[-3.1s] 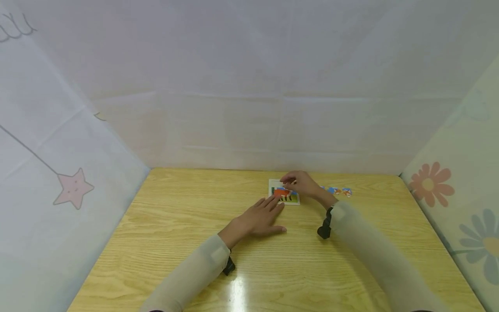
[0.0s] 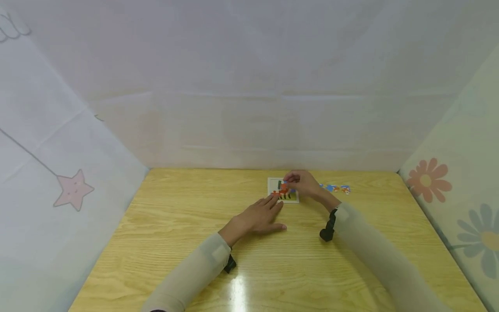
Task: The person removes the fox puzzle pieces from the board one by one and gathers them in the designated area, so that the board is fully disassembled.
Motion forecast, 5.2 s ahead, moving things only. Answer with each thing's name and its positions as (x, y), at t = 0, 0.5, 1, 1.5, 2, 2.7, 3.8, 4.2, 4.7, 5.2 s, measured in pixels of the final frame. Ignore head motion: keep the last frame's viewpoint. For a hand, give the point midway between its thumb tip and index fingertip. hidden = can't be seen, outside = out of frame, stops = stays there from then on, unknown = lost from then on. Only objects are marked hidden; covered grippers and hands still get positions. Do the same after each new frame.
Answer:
puzzle piece with green tree and orange patch: (282, 186) (294, 188) (307, 193) (317, 195) (322, 196) (322, 198) (320, 200) hidden hidden hidden
right hand: (278, 184) (290, 186) (302, 190) (314, 192) (319, 195) (319, 196) (297, 188) (286, 186) (281, 186) (279, 186)

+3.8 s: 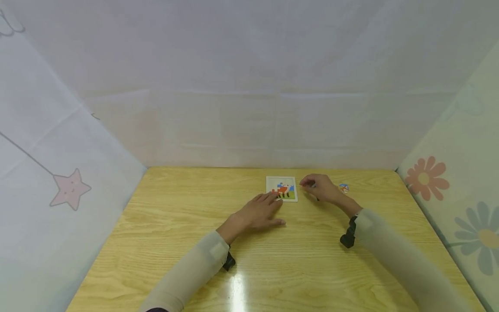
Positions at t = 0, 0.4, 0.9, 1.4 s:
right hand: (296, 186) (285, 184) (280, 184) (278, 184)

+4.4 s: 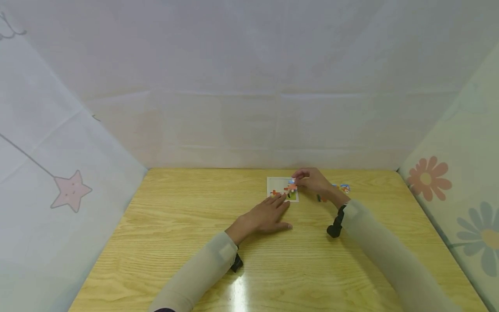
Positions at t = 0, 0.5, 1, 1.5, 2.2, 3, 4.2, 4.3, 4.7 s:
orange and blue fox body puzzle piece: (292, 185) (300, 188) (309, 191) (321, 193) (334, 197) (337, 199) (337, 200) (337, 200) hidden
right hand: (287, 180) (294, 183) (304, 185) (315, 188) (327, 191) (331, 194) (321, 190) (317, 190) (300, 186)

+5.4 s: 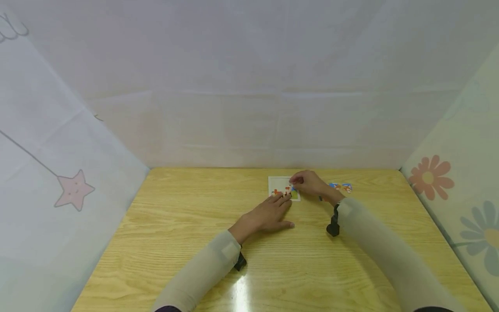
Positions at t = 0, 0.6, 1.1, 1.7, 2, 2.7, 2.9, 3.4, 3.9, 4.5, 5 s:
puzzle piece with fox face and blue patch: (292, 188) (291, 188) (291, 188) (292, 187) (292, 187) (293, 186) (294, 185) (301, 184) (311, 185) (324, 190) (337, 194)
right hand: (285, 185) (284, 186) (284, 186) (285, 185) (285, 185) (286, 183) (287, 182) (294, 180) (304, 182) (317, 187) (331, 192)

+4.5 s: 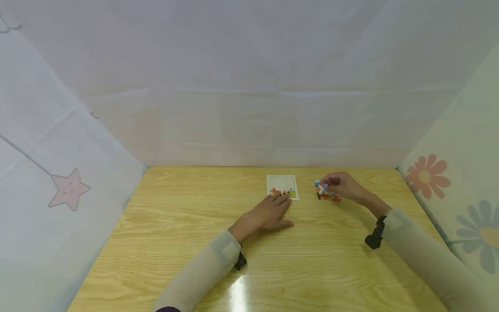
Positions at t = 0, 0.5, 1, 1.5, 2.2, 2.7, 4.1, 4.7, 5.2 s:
puzzle piece with fox face and blue patch: (323, 189) (336, 193) (347, 195) (352, 197) (351, 199) hidden hidden (354, 199) (354, 199)
right hand: (316, 186) (329, 190) (340, 193) (344, 195) (344, 196) (327, 190) (280, 183) (272, 186) (270, 188)

